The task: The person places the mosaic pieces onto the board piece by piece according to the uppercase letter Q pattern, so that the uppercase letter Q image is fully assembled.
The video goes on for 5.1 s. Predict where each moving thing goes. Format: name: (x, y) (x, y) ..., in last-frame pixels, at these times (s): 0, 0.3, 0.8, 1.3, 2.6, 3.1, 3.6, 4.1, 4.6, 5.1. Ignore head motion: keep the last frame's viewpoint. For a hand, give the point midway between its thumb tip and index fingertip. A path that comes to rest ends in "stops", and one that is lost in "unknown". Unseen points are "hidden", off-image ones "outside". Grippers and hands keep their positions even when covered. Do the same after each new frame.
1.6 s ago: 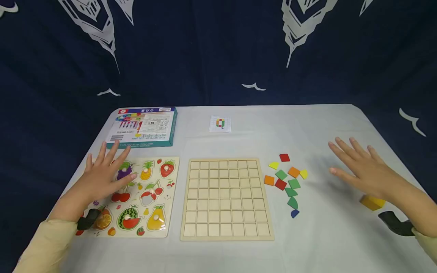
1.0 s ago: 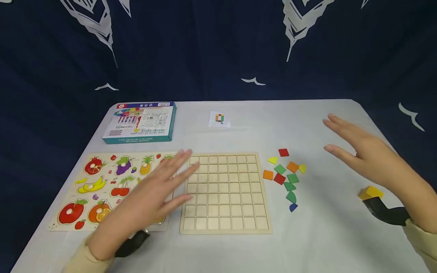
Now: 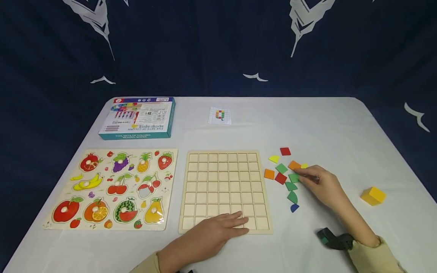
green square tile: (294, 177) (294, 177) (294, 177) (296, 178) (235, 173) stops
green square tile: (281, 168) (281, 168) (281, 168) (281, 168) (281, 168) (281, 168) (281, 168) (281, 168) (278, 171) (262, 165)
right hand: (303, 175) (303, 176) (303, 177) (305, 178) (242, 170) (255, 165) (290, 167) (286, 169) (285, 169) (270, 164)

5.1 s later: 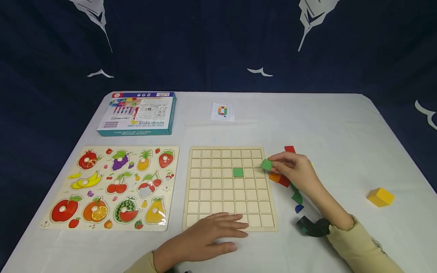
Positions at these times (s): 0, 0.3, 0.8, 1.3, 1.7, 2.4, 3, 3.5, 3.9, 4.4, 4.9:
green square tile: (266, 165) (245, 174) (239, 182) stops
green quarter-circle tile: (294, 187) (294, 187) (294, 187) (294, 187) (294, 187) (295, 185) (286, 182) (242, 190) (239, 195) stops
right hand: (275, 163) (254, 170) (247, 180) (254, 174) (293, 173) (298, 185) (291, 180) (250, 190) (247, 193) (246, 192) (288, 183)

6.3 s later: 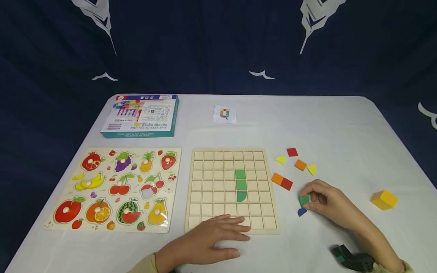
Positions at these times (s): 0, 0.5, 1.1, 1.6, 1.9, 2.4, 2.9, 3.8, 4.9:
green quarter-circle tile: (304, 200) (297, 198) (226, 189) (220, 196) stops
red square tile: (287, 184) (287, 184) (287, 184) (287, 184) (287, 184) (287, 184) (287, 184) (286, 182) (249, 186)
right hand: (307, 204) (301, 197) (229, 187) (222, 192) (222, 193) (226, 195) (241, 182) (291, 183) (257, 186)

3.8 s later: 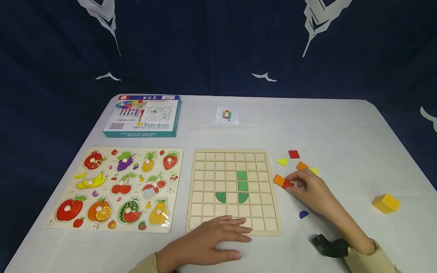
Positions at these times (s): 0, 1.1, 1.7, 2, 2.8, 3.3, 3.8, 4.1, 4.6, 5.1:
red square tile: (288, 184) (251, 187) (232, 196) stops
orange square tile: (279, 180) (279, 180) (279, 180) (279, 180) (278, 179) (280, 182) (278, 178) (248, 173) (220, 182) (220, 186)
right hand: (292, 185) (259, 187) (239, 193) (240, 192) (282, 179) (284, 179) (284, 176) (256, 172) (227, 180) (227, 183)

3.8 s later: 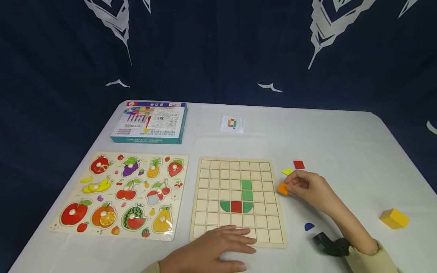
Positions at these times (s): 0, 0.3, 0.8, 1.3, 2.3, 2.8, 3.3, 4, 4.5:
orange square tile: (283, 189) (253, 182) (225, 191) (225, 195) stops
orange square tile: (308, 178) (308, 178) (308, 178) (308, 178) (307, 178) (307, 177) (305, 181) (237, 178) (226, 183)
right hand: (290, 187) (261, 181) (232, 188) (231, 192) (312, 177) (313, 179) (314, 178) (245, 174) (232, 179)

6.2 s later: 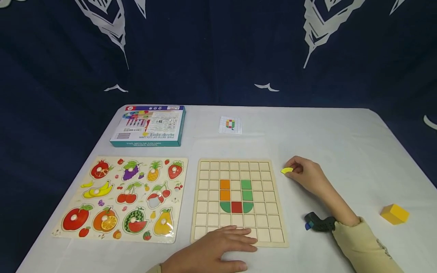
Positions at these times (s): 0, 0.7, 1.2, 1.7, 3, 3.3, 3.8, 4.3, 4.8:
yellow trapezoid tile: (287, 170) (246, 166) (225, 169) (225, 174) stops
red square tile: (298, 163) (298, 163) (298, 163) (298, 163) (298, 163) (296, 163) (297, 163) (299, 163) (281, 159)
right hand: (292, 171) (254, 162) (233, 165) (231, 170) (301, 154) (302, 160) (302, 162) (305, 162) (287, 156)

